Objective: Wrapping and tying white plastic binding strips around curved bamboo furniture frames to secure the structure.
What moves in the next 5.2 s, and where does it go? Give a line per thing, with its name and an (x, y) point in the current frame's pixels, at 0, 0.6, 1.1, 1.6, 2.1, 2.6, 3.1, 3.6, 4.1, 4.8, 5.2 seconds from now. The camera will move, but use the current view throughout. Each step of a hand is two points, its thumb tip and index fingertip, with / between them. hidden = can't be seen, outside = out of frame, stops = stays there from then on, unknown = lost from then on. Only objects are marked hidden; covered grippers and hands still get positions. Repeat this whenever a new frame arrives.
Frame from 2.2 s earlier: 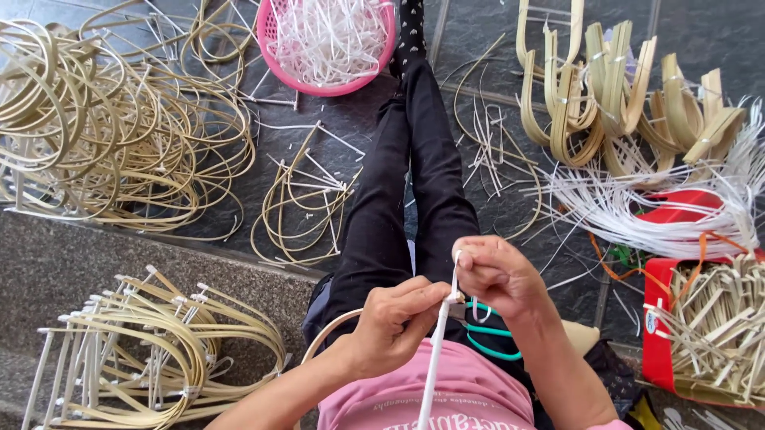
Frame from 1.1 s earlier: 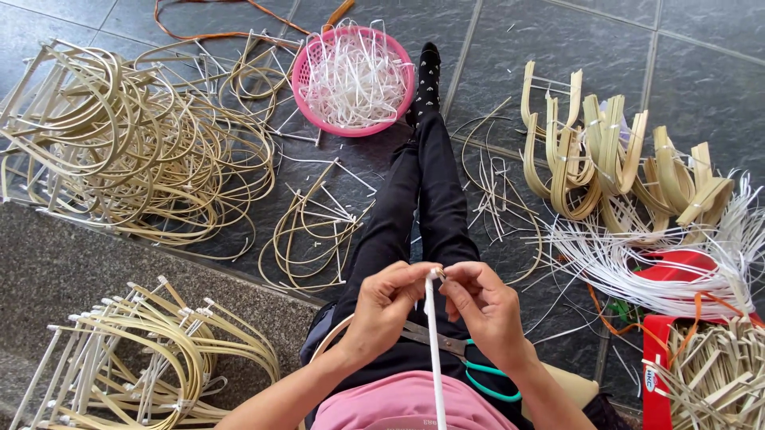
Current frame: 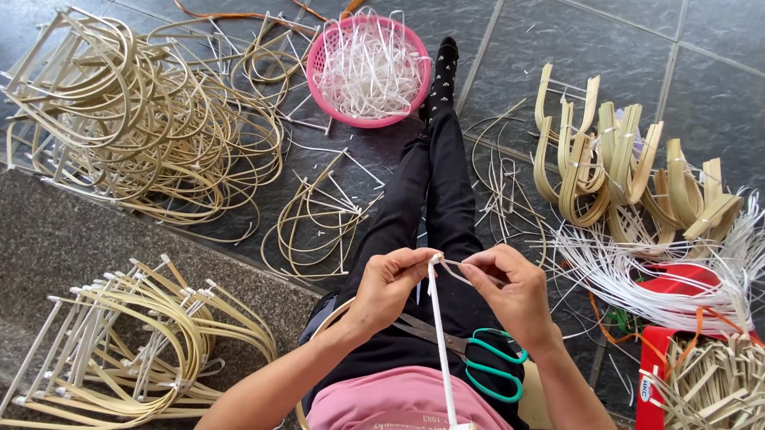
curved bamboo frame with white crossbar: (412, 352) (426, 365) (362, 314) (383, 371) (422, 403) (399, 410) (386, 334) (263, 174) (289, 183) (371, 195) (376, 202)
white plastic binding strip: (457, 270) (463, 306) (350, 228) (397, 261) (393, 288) (320, 182) (373, 152) (331, 270) (430, 254) (474, 255) (465, 228)
green-handled scissors: (469, 351) (469, 351) (469, 351) (469, 351) (469, 351) (469, 351) (469, 351) (469, 351) (461, 354) (456, 345) (446, 351)
left hand: (432, 267)/(441, 255) (446, 287)/(458, 278) (438, 273)/(450, 267) (447, 302)/(461, 288) (453, 330)/(466, 335) (465, 364)/(480, 366) (389, 257)/(398, 255) (293, 210)/(291, 217) (366, 207)/(367, 187) (426, 258)/(434, 251) (417, 258)/(429, 251)
right hand: (464, 271)/(466, 266) (452, 284)/(449, 273) (510, 267)/(498, 253) (486, 312)/(482, 324) (463, 309)/(454, 294) (405, 260)/(415, 252) (469, 198)/(460, 202) (433, 324)/(431, 329) (481, 380)/(481, 348) (460, 371)/(462, 355) (448, 374)/(449, 368)

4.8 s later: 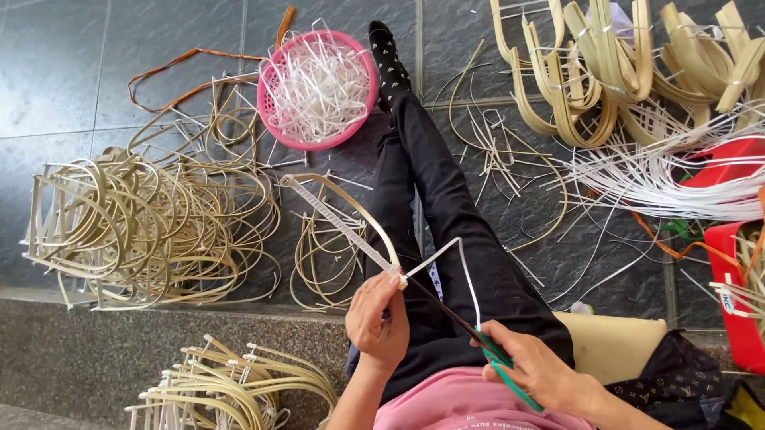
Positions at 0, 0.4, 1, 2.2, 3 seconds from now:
curved bamboo frame with white crossbar: (344, 221) (353, 224) (310, 256) stops
white plastic binding strip: (459, 242) (438, 218) (397, 130) stops
green-handled scissors: (478, 337) (473, 343) (459, 345) (493, 348) (493, 348)
long curved bamboo strip: (453, 125) (453, 125) (453, 125) (453, 125) (586, 192)
left hand: (393, 280)/(392, 274) (388, 281)/(390, 274) (357, 262)/(343, 245) (402, 227)/(392, 210) (408, 232)/(399, 212)
right hand: (482, 369)/(484, 347) (475, 372)/(479, 362) (478, 372)/(479, 341) (542, 196)/(542, 183) (691, 265)/(702, 260)

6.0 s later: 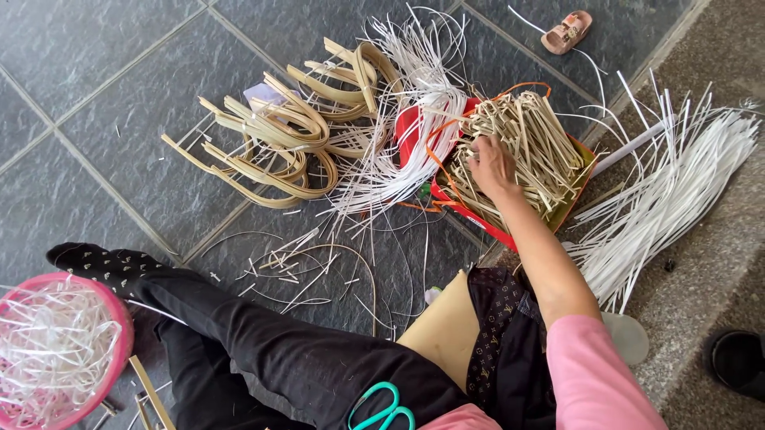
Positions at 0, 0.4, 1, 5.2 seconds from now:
long curved bamboo strip: hidden (151, 397) (168, 405) hidden
short bamboo stick: hidden (480, 178) (533, 174) hidden
right hand: (471, 160)/(476, 150) (472, 178)/(473, 167) (540, 154)/(542, 153) (485, 265)/(487, 265)

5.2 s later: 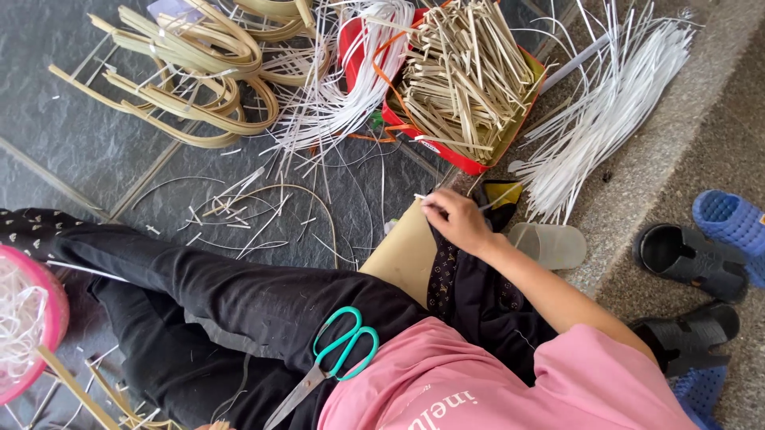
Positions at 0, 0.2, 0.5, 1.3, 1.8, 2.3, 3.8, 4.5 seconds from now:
white plastic binding strip: hidden hidden hidden (390, 190) (279, 248) (216, 418) outside (215, 428)
right hand: (430, 206)/(433, 205) (442, 205)/(441, 196) (444, 204)/(450, 197) (380, 229)/(378, 230) (285, 245)/(280, 250) (225, 421)/(214, 423) outside outside

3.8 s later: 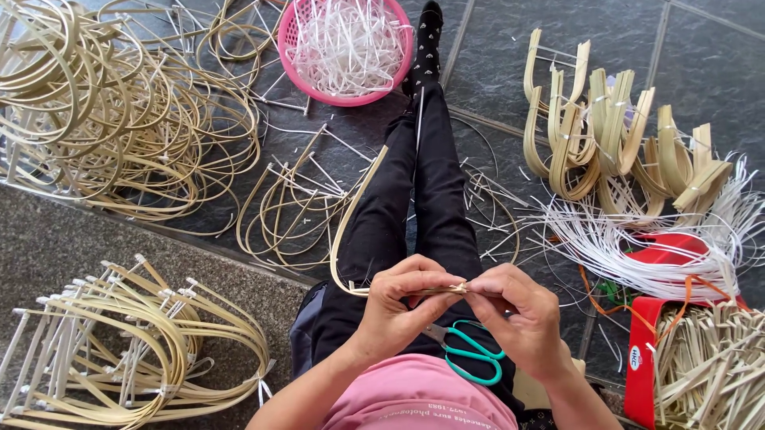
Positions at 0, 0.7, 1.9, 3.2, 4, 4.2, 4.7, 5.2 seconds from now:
long curved bamboo strip: (336, 257) (344, 242) (342, 250) (346, 235) (347, 246) (353, 237) (346, 225) (344, 211)
short bamboo stick: (412, 290) (426, 291) (427, 286) (431, 291) (431, 292) (444, 286) (433, 295) (439, 300)
white plastic binding strip: (469, 288) (495, 287) (499, 297) (499, 274) (487, 294) (506, 289) (490, 296) (502, 313)
left hand: (453, 298)/(460, 281) (479, 308)/(485, 294) (462, 290)/(470, 279) (484, 310)/(489, 297) (475, 300)/(484, 294) (492, 296)/(499, 287) (482, 317)/(492, 303) (486, 325)/(496, 314)
right hand: (469, 295)/(471, 286) (488, 289)/(495, 282) (508, 291)/(503, 290) (498, 283)/(504, 277) (489, 295)/(493, 302) (488, 324)/(500, 345) (496, 273)/(493, 296) (511, 285)/(503, 305)

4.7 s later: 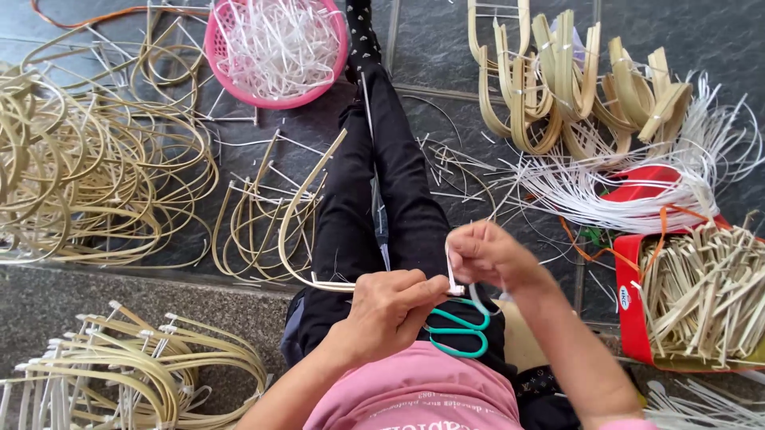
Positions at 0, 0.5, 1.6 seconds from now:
long curved bamboo strip: (285, 239) (277, 226) (294, 281)
short bamboo stick: (388, 288) (394, 292) (401, 278)
white plastic binding strip: (454, 272) (466, 288) (479, 248)
left hand: (441, 299)/(447, 283) (444, 307)/(451, 294) (449, 292)/(437, 265)
right hand: (453, 250)/(455, 272) (466, 259)/(464, 280) (418, 256)/(418, 237)

